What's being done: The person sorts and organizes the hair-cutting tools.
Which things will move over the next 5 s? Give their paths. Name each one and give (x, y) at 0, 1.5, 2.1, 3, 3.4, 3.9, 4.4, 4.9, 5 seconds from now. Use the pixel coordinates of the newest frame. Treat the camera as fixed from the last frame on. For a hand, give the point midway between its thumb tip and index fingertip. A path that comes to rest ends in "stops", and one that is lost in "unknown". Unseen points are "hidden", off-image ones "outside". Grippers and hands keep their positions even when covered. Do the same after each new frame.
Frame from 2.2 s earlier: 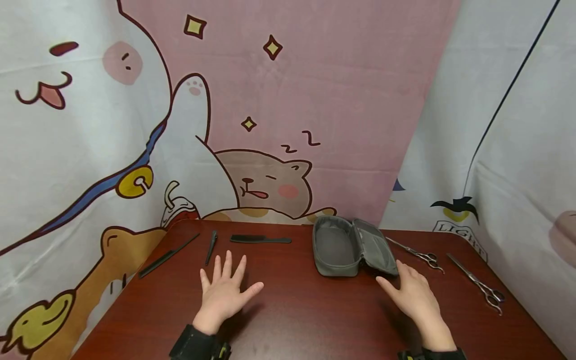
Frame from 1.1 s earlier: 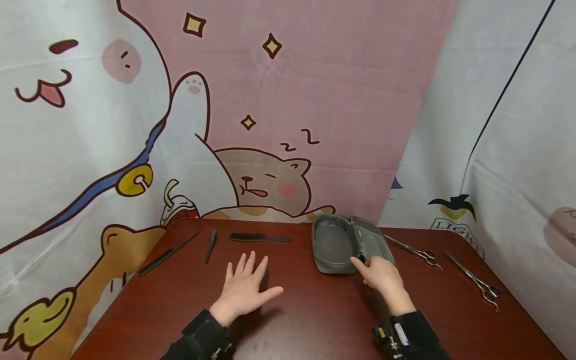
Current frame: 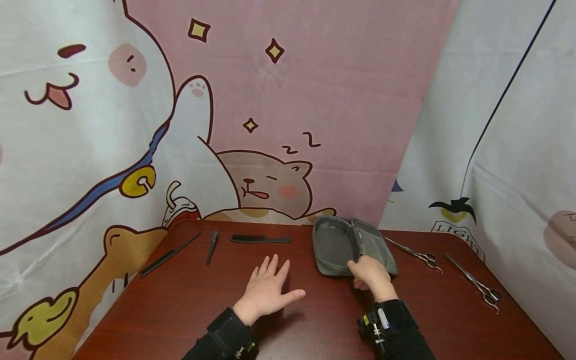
gray zippered tool case: (353, 247) (347, 253) (331, 259) (320, 284) (317, 289) stops
left hand: (298, 277) (300, 247) (293, 241) (285, 285) (282, 290) (281, 291) stops
right hand: (356, 272) (366, 272) (364, 270) (355, 278) (352, 282) stops

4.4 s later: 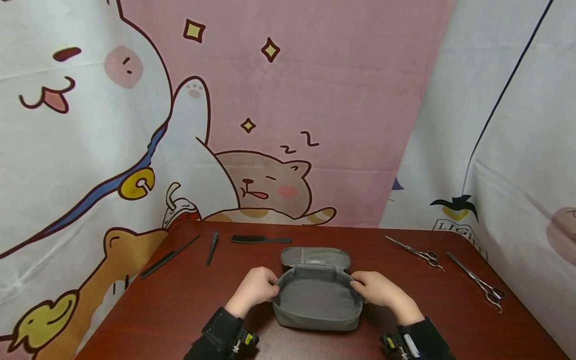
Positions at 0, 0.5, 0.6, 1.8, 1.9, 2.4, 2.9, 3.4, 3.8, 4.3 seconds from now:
right hand: (353, 287) (353, 286) (355, 284) (419, 257) (421, 257) (425, 257) (425, 256) (423, 257) (424, 260) (426, 268)

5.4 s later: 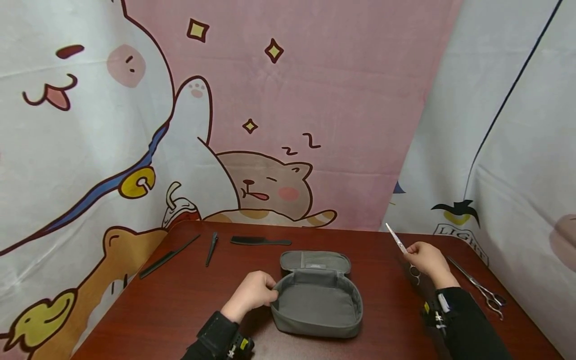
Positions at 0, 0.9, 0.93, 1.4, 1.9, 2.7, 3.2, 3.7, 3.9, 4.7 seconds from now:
silver hair scissors: (406, 254) (385, 239) (384, 238) (363, 236) (341, 243) (332, 252) (330, 254) (321, 251) (316, 250) (298, 254)
left hand: (278, 299) (284, 281) (284, 279) (302, 255) (317, 257) (320, 263) (317, 263) (304, 261) (298, 261) (279, 262)
right hand: (413, 256) (388, 240) (386, 240) (364, 240) (344, 244) (336, 251) (332, 255) (339, 255) (345, 253) (356, 256)

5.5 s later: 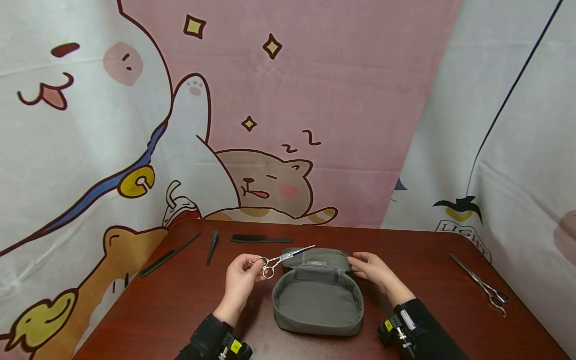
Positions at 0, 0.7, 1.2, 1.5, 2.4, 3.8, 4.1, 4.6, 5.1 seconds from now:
silver hair scissors: (284, 258) (276, 254) (272, 251) (272, 249) (272, 244) (290, 237) (292, 236) (297, 235) (299, 236)
left hand: (265, 263) (259, 257) (254, 254) (254, 251) (256, 245) (270, 238) (273, 236) (278, 235) (281, 234)

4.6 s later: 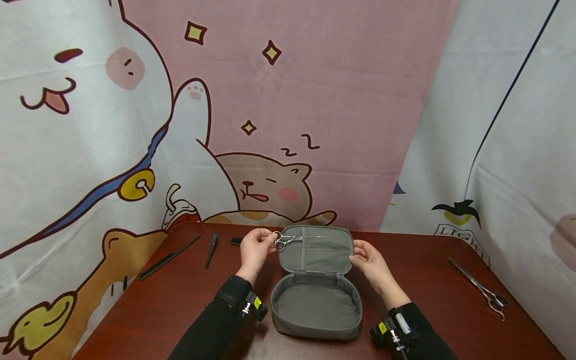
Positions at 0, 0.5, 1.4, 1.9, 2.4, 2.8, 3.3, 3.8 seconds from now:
silver hair scissors: (295, 238) (298, 238) (306, 241) (309, 242) (308, 241) (308, 243) (307, 253) (307, 253)
left hand: (277, 237) (280, 237) (290, 236) (295, 237) (290, 236) (286, 238) (279, 252) (282, 268)

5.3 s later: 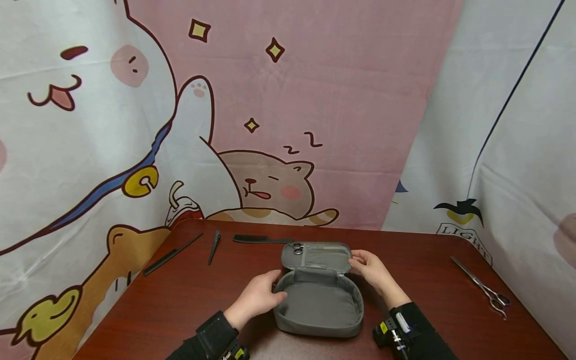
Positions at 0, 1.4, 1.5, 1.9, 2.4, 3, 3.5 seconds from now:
right hand: (353, 259) (359, 265) (363, 264) (382, 262) (416, 263) (446, 267) (463, 271)

